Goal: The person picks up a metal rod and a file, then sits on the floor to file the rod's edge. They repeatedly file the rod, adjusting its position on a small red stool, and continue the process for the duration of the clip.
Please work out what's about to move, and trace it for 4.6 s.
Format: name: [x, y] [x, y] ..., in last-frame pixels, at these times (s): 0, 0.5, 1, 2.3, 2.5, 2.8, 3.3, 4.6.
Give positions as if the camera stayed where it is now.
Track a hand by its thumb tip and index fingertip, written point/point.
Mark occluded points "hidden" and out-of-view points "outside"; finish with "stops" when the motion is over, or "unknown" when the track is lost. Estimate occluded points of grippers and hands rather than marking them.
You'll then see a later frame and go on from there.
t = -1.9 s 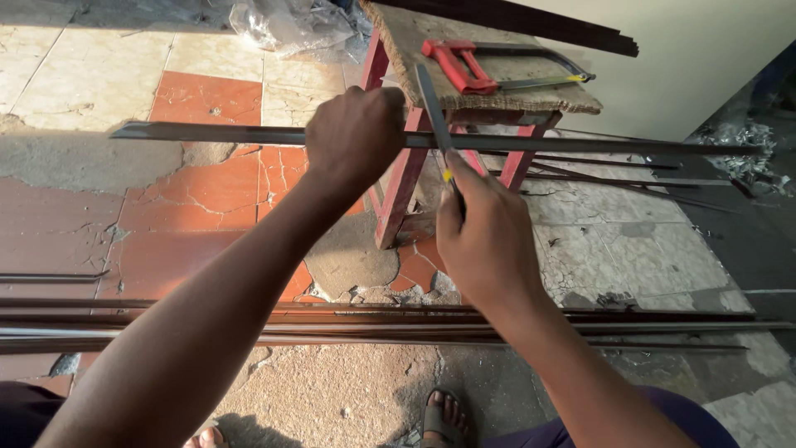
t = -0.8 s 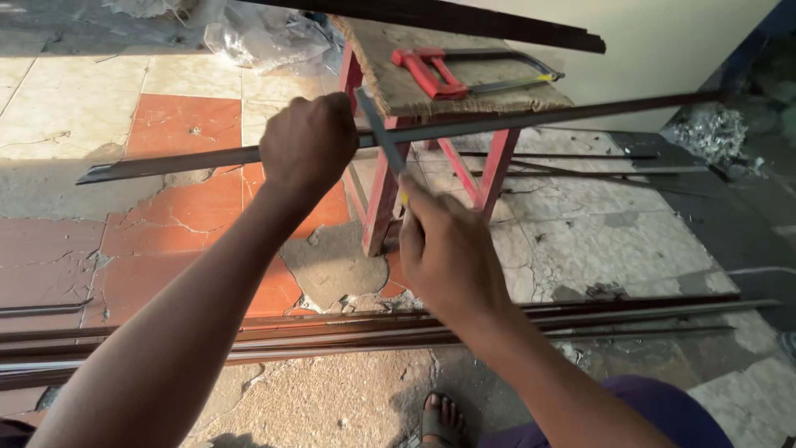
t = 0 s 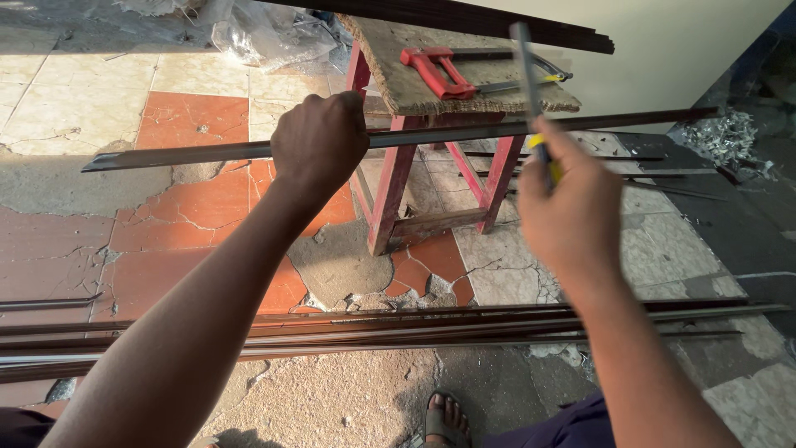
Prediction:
long metal rod with mitered ends: [405, 137] [391, 139] [386, 133] [397, 134] [385, 129] [396, 139] [401, 132] [459, 159]
flat file with yellow-black handle: [532, 109] [517, 130] [406, 161] [534, 117] [418, 151] [525, 124] [566, 121] [488, 92]
left hand: [349, 114]/[349, 126] [351, 117]/[350, 127] [338, 114]/[340, 128] [345, 113]/[345, 123] [336, 111]/[338, 119] [348, 115]/[349, 124] [341, 117]/[341, 122] [371, 139]/[362, 140]
right hand: [525, 167]/[533, 127] [511, 160]/[517, 128] [437, 206]/[437, 161] [520, 145]/[527, 113] [447, 210]/[446, 170] [503, 153]/[509, 116] [554, 148]/[561, 120] [483, 168]/[505, 144]

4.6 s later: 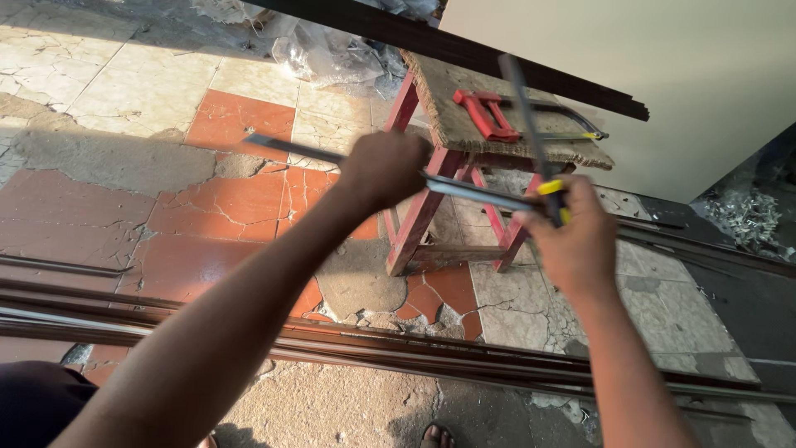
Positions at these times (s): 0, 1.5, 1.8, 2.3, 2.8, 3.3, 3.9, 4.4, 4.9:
long metal rod with mitered ends: [498, 199] [530, 163] [539, 150] [520, 188] [506, 178] [562, 157] [484, 211] [443, 201] [417, 193]
flat file with yellow-black handle: [536, 143] [478, 159] [484, 187] [559, 149] [531, 133] [603, 93] hidden hidden [685, 223]
left hand: [418, 167]/[409, 167] [403, 161]/[396, 166] [393, 152]/[388, 156] [400, 155]/[398, 160] [479, 126]/[435, 120] [399, 148]/[397, 149] [303, 181]/[295, 184] [291, 195]/[289, 195] [313, 202]/[310, 200]
right hand: [520, 212]/[544, 193] [481, 217]/[484, 184] [491, 236]/[496, 194] [543, 206]/[571, 190] [514, 199]/[532, 185] [582, 170]/[627, 150] [723, 233]/[715, 247] [543, 186]/[541, 190] [612, 186]/[616, 186]

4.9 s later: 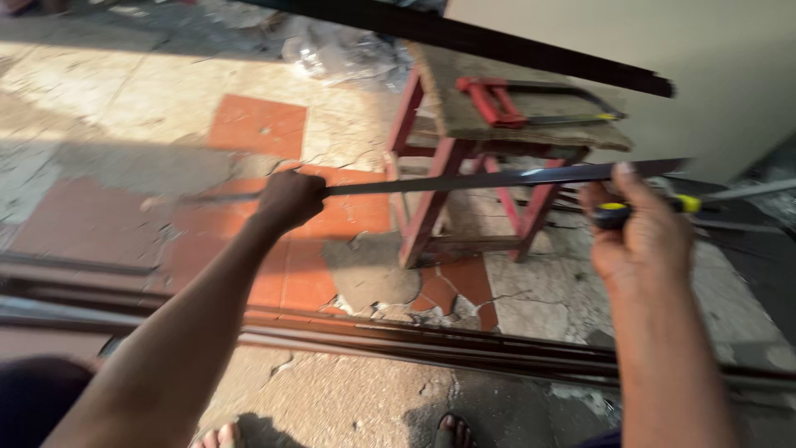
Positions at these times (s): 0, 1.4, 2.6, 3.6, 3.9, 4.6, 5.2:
long metal rod with mitered ends: [423, 184] [414, 178] [314, 231] [304, 201] [318, 203] [312, 187] [305, 186]
flat file with yellow-black handle: [703, 202] [733, 200] [543, 192] [488, 198] [506, 190] [551, 170] [522, 162]
left hand: [324, 198]/[320, 196] [333, 188]/[331, 186] [399, 223]/[402, 220] [443, 165]/[440, 173] [458, 165]/[469, 152] [443, 133]/[457, 149] [458, 135]/[468, 160]
right hand: [622, 167]/[628, 167] [642, 164]/[640, 171] [472, 205]/[479, 206] [480, 217]/[492, 164] [498, 207]/[512, 161] [534, 212]/[532, 182] [524, 207]/[536, 143]

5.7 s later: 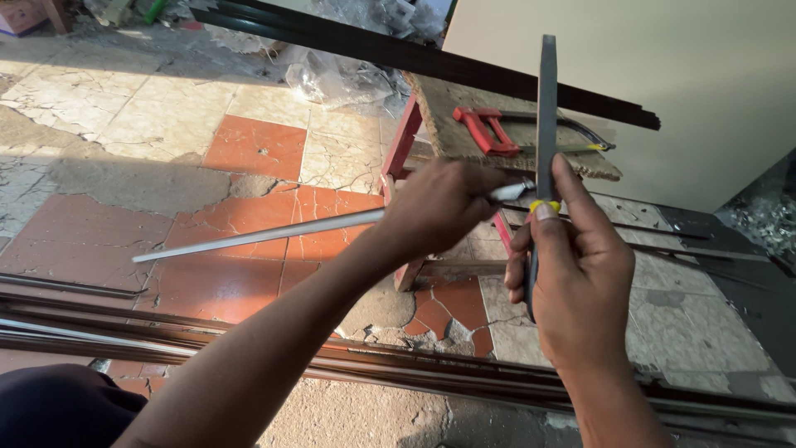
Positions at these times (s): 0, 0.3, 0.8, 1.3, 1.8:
long metal rod with mitered ends: [338, 221] [316, 216] [310, 217] [308, 213] [315, 219]
flat file with yellow-black handle: [544, 180] [521, 189] [512, 188] [524, 193] [534, 198]
left hand: [495, 192]/[514, 181] [475, 178]/[483, 173] [471, 179]/[477, 174] [470, 168]/[475, 169] [471, 169]/[485, 170]
right hand: [537, 213]/[549, 156] [519, 230]/[528, 173] [509, 224]/[520, 170] [507, 239]/[532, 177] [517, 248]/[539, 187]

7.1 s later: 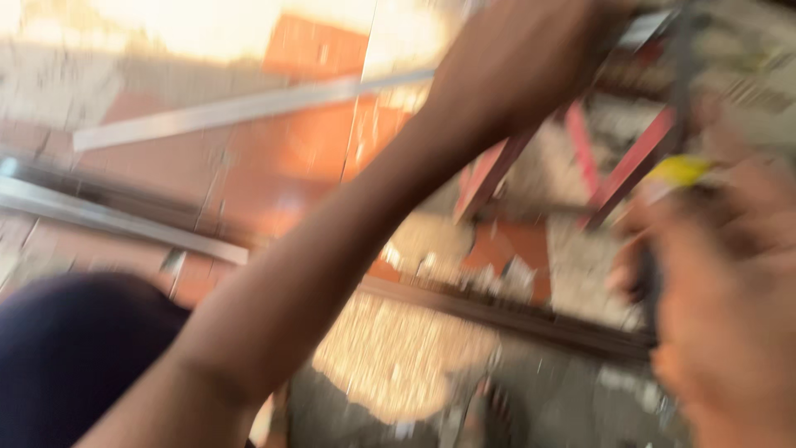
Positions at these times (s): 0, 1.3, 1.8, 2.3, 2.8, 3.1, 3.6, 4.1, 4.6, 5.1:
long metal rod with mitered ends: hidden [363, 111] [384, 105] [382, 115] [362, 105] [360, 101] [361, 95] [369, 100] [369, 92] [395, 138]
flat file with yellow-black handle: [679, 143] [725, 94] [707, 116] [767, 86] [721, 99] [714, 97] [719, 97] [718, 102] [722, 95] outside
right hand: [655, 199]/[666, 152] [668, 162]/[745, 56] [663, 186]/[731, 91] [699, 166]/[788, 61] [670, 184]/[753, 82] [663, 182]/[741, 82] [665, 188]/[744, 82] [657, 191]/[749, 92] [662, 187]/[750, 83] [749, 148]/outside

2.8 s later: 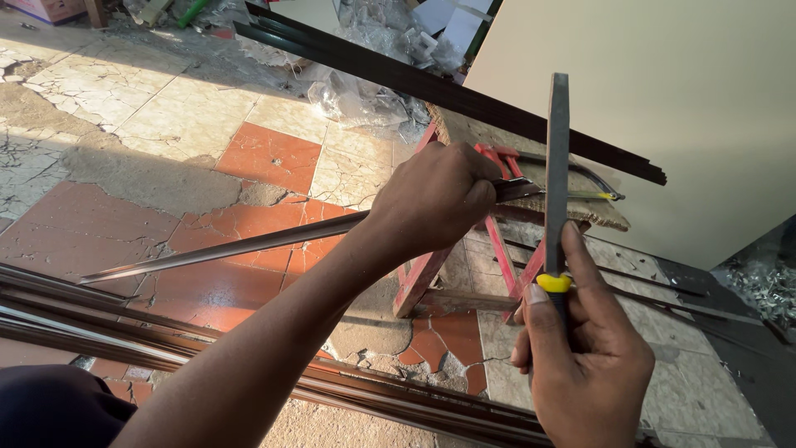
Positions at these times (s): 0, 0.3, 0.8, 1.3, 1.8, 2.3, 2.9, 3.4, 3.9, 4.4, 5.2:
long metal rod with mitered ends: [317, 229] [316, 226] [317, 221] [323, 225] [323, 220] [341, 253] [312, 252] [311, 283] [324, 291] [335, 285] [342, 278]
flat file with yellow-black handle: [555, 243] [550, 242] [551, 243] [552, 245] [553, 241] [598, 230] [511, 245] [510, 288] [534, 310] [546, 314] [546, 286]
left hand: [478, 186]/[480, 205] [478, 175]/[494, 189] [477, 168]/[488, 186] [491, 173]/[508, 167] [486, 162]/[497, 172] [505, 222]/[514, 229] [477, 230]/[490, 219] [489, 283]/[490, 286] [507, 296]/[509, 291] [512, 286]/[514, 288] [521, 270]/[522, 267]
right hand: [535, 296]/[570, 233] [530, 295]/[563, 233] [531, 300]/[563, 234] [527, 302]/[567, 240] [530, 299]/[567, 235] [574, 275]/[611, 217] [502, 283]/[517, 242] [501, 330]/[516, 296] [521, 347]/[537, 316] [535, 338]/[549, 305] [532, 320]/[545, 282]

